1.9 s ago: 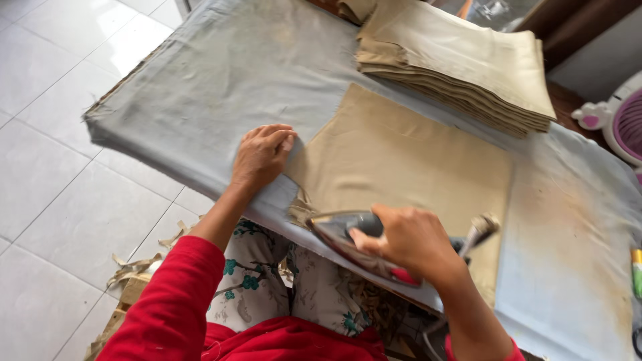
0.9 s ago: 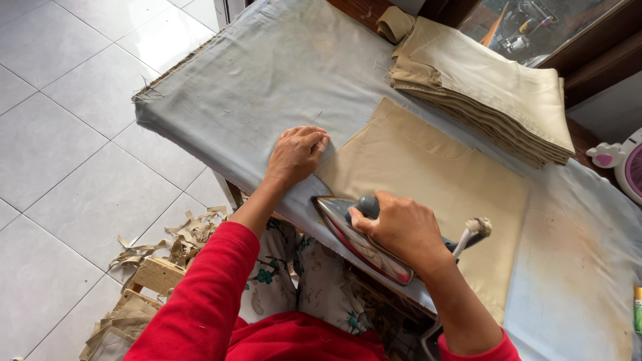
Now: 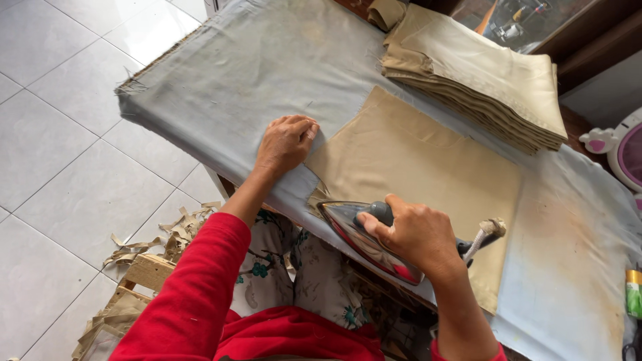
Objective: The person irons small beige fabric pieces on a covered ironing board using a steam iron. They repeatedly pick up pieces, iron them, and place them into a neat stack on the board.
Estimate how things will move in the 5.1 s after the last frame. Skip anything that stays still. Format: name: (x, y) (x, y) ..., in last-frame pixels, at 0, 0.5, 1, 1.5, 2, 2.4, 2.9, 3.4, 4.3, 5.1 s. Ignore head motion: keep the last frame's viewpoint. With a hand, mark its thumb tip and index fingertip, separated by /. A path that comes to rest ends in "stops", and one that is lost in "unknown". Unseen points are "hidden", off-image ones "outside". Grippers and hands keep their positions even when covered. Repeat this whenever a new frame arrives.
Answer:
left hand: (315, 131)/(315, 128) (312, 129)/(313, 128) (312, 128)/(312, 130) (312, 127)/(312, 131) (313, 127)/(312, 133) (313, 127)/(311, 134) (313, 127)/(311, 133) (313, 127)/(311, 133) (312, 127)/(312, 131) (332, 154)/(323, 122)
right hand: (362, 220)/(390, 209) (370, 203)/(389, 217) stops

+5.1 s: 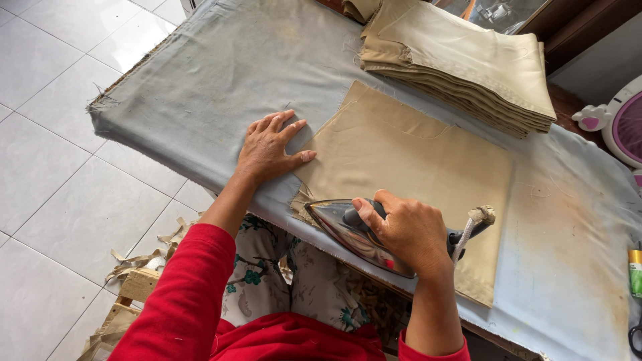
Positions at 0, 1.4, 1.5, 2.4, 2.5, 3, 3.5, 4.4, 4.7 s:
grey steam iron: (372, 235) (421, 249) (424, 251) (441, 261) (440, 261) (425, 271) (420, 260) (541, 250) (541, 250)
left hand: (315, 156)/(304, 123) (309, 152)/(302, 125) (309, 152)/(302, 125) (306, 151)/(300, 125) (306, 151)/(300, 126) (304, 153)/(300, 129) (306, 151)/(302, 128) (308, 172)/(299, 168) (340, 208)/(314, 198)
right hand: (357, 203)/(378, 214) (423, 223)/(438, 236) (425, 225)/(442, 238) (448, 234)/(467, 255) (446, 237)/(465, 256) (423, 252)/(443, 260) (414, 228)/(434, 241) (551, 266)/(560, 296) (479, 281)/(494, 300)

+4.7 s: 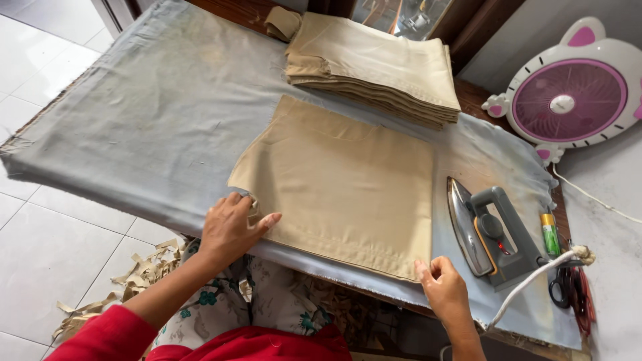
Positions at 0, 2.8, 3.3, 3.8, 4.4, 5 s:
large beige fabric panel: (339, 191) (378, 64) stops
stack of small beige fabric pieces: (283, 22) (287, 32) (271, 25) (211, 140) (209, 131) (209, 131)
small beige fabric piece: hidden hidden hidden hidden (287, 164) (342, 192)
left hand: (277, 216)/(254, 211) (295, 27)/(283, 22) (275, 15)/(263, 1) (201, 125)/(208, 114) (285, 147)/(293, 143) (342, 181)/(347, 174)

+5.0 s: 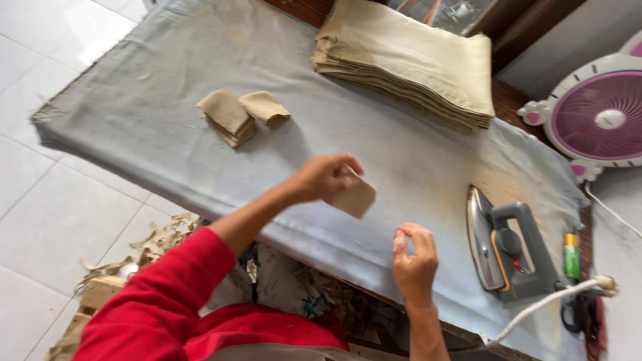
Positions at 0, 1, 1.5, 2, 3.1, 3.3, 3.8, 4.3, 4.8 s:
grey steam iron: (506, 248) (390, 209) (384, 205) (387, 202) (388, 212) (394, 206) (388, 215) (390, 201) (381, 217)
small beige fabric piece: (351, 195) (346, 210) stops
small beige fabric piece: (265, 106) (265, 106) (265, 106) (268, 112) (279, 174) (291, 181) (286, 177) stops
left hand: (352, 182)/(359, 176) (278, 157)/(283, 149) (278, 154)/(284, 148) (249, 120)/(266, 99) (263, 173)/(264, 146) (272, 167)/(279, 147) (258, 153)/(259, 137) (255, 152)/(260, 139) (250, 150)/(257, 137)
right hand: (402, 233)/(399, 231) (352, 176)/(380, 177) (339, 172)/(373, 180) (353, 164)/(380, 183) (353, 182)/(382, 189) (364, 172)/(390, 182) (354, 183)/(382, 192) (357, 163)/(384, 175) (346, 185)/(376, 192)

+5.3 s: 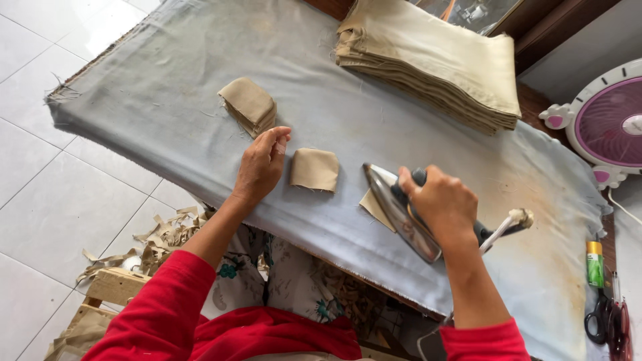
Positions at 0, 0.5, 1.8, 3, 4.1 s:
grey steam iron: (411, 213) (477, 230) (473, 234) (356, 232) (490, 217)
small beige fabric piece: (375, 207) (384, 207) (365, 134) (365, 134) (370, 130)
small beige fabric piece: (314, 169) (314, 169) (314, 169) (314, 169) (335, 183)
left hand: (282, 140)/(289, 129) (378, 190)/(372, 179) (290, 152)/(296, 147) (265, 145)/(273, 138) (320, 173)/(319, 148)
right hand: (399, 173)/(427, 188) (468, 191)/(491, 207) (464, 191)/(479, 202) (336, 206)/(371, 212) (379, 134)/(390, 128)

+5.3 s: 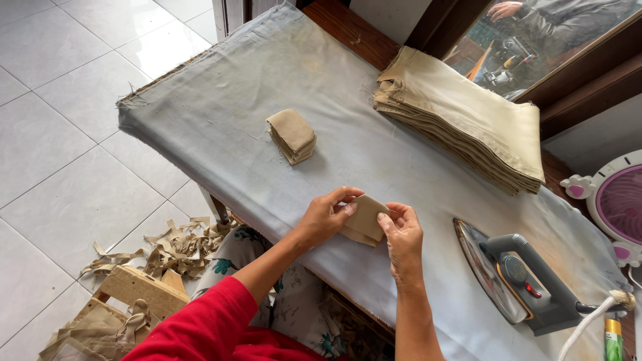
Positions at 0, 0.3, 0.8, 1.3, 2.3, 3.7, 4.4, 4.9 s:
grey steam iron: (512, 276) (512, 276) (512, 276) (512, 276) (512, 276) (508, 274) (362, 223) (362, 226)
small beige fabric piece: (368, 217) (370, 222) (369, 227) (367, 231) (372, 223) (353, 233) (353, 233) hidden
left hand: (353, 207)/(363, 192) (354, 207)/(365, 193) (355, 211)/(364, 197) (361, 216)/(367, 200) (348, 206)/(359, 195) (334, 192)/(344, 184) (269, 209)/(282, 204) (253, 166)/(261, 155)
right hand: (379, 214)/(389, 206) (388, 221)/(387, 209) (390, 226)/(393, 216) (387, 228)/(386, 227) (394, 229)/(397, 223) (491, 229)/(517, 228) (344, 195)/(373, 195) (341, 202)/(375, 211)

